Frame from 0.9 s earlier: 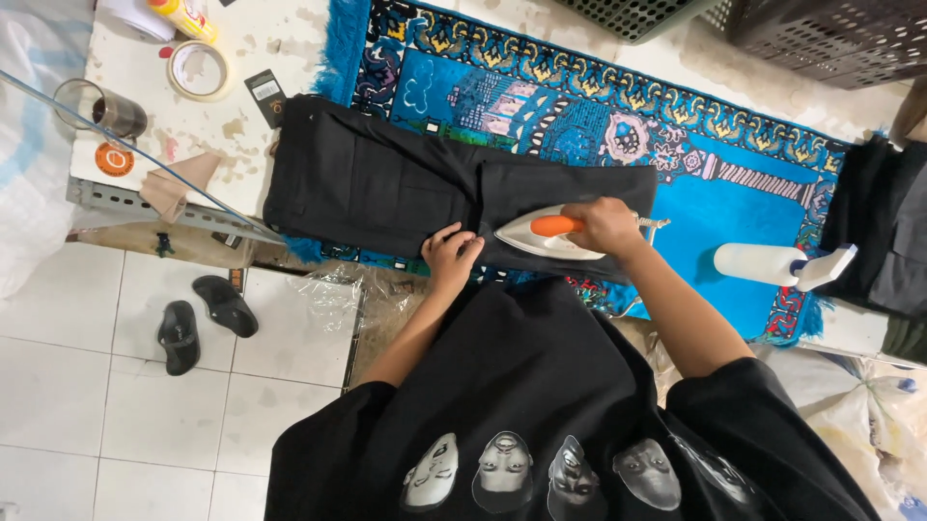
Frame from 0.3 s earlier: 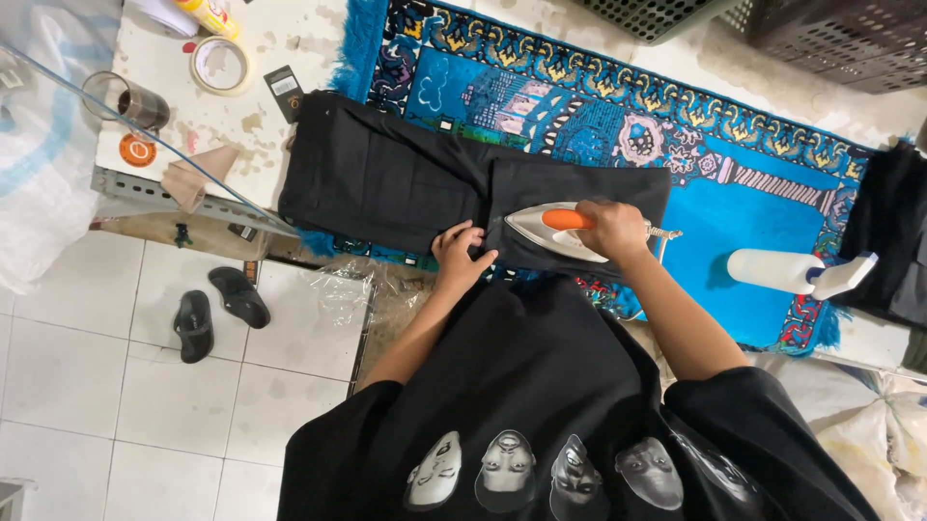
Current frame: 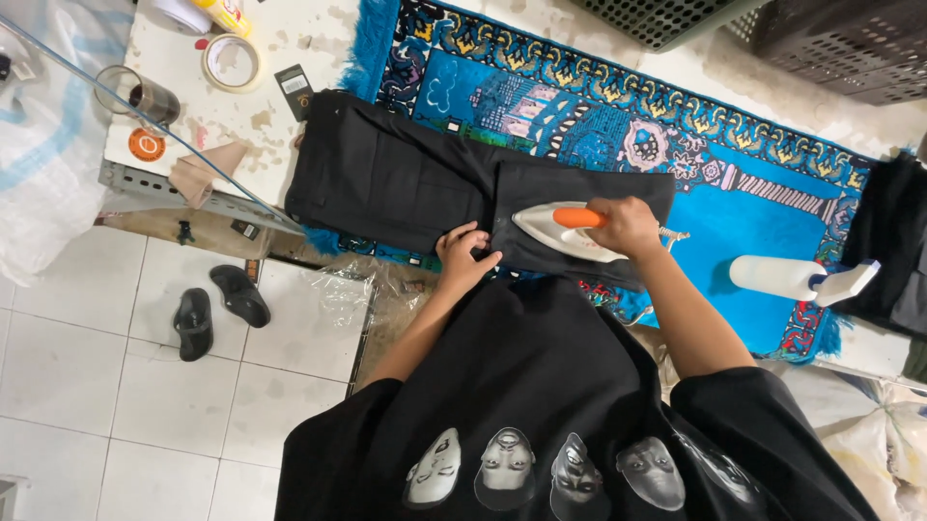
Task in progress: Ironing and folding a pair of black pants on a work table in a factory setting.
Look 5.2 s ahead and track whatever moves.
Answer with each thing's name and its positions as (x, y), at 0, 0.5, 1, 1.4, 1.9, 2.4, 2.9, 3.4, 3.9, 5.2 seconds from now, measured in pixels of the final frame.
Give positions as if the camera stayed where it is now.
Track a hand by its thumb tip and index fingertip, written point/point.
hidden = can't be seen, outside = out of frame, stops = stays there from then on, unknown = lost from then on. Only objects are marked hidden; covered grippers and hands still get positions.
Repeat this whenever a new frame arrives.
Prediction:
white iron with orange handle: (577, 229) (564, 220) (566, 189) (604, 252) (563, 251) (573, 249) (668, 241) (622, 228) (560, 236) (884, 323)
left hand: (502, 254)/(488, 238) (498, 251)/(489, 244) (498, 248)/(488, 242) (493, 243)/(489, 238) (459, 233)/(476, 235) (493, 237)/(483, 242) (501, 249)/(489, 243) (498, 250)/(489, 245) (486, 241)/(490, 241) (640, 266)/(643, 273)
right hand: (586, 229)/(588, 211) (570, 225)/(574, 206) (572, 193)/(578, 178) (616, 254)/(612, 237) (573, 256)/(567, 240) (587, 257)/(582, 236) (674, 243)/(690, 236) (633, 226)/(637, 215) (575, 241)/(572, 223) (878, 316)/(896, 330)

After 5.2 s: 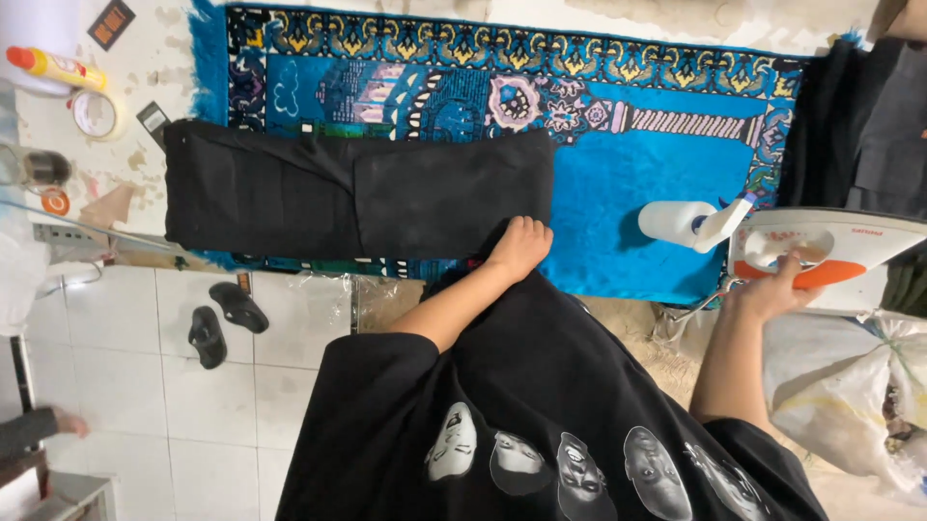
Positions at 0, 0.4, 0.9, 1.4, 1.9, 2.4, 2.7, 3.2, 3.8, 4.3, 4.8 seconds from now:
white iron with orange handle: (818, 260) (779, 276) (763, 279) stops
black pants: (359, 194) (363, 196) (357, 198) (413, 205) (393, 182) (410, 195) (415, 191) (422, 191) (421, 197) (415, 189) (426, 188)
left hand: (531, 239)/(535, 245) (531, 248)/(534, 269) (521, 257)/(518, 268) (434, 257)/(430, 222) (357, 191)/(412, 168) (339, 151)/(347, 148) (335, 131)/(341, 135) (348, 122)/(344, 119) (355, 105)/(354, 113) (357, 140)/(343, 100) (336, 149)/(315, 133)
right hand: (799, 256)/(830, 267) (752, 280)/(786, 285) (586, 260)/(569, 268) (578, 221)/(586, 211) (436, 232)/(448, 194) (442, 214)/(460, 181) (455, 210)/(474, 182) (459, 206)/(479, 182) (483, 166)/(494, 167) (452, 195)/(476, 163) (484, 214)/(508, 193)

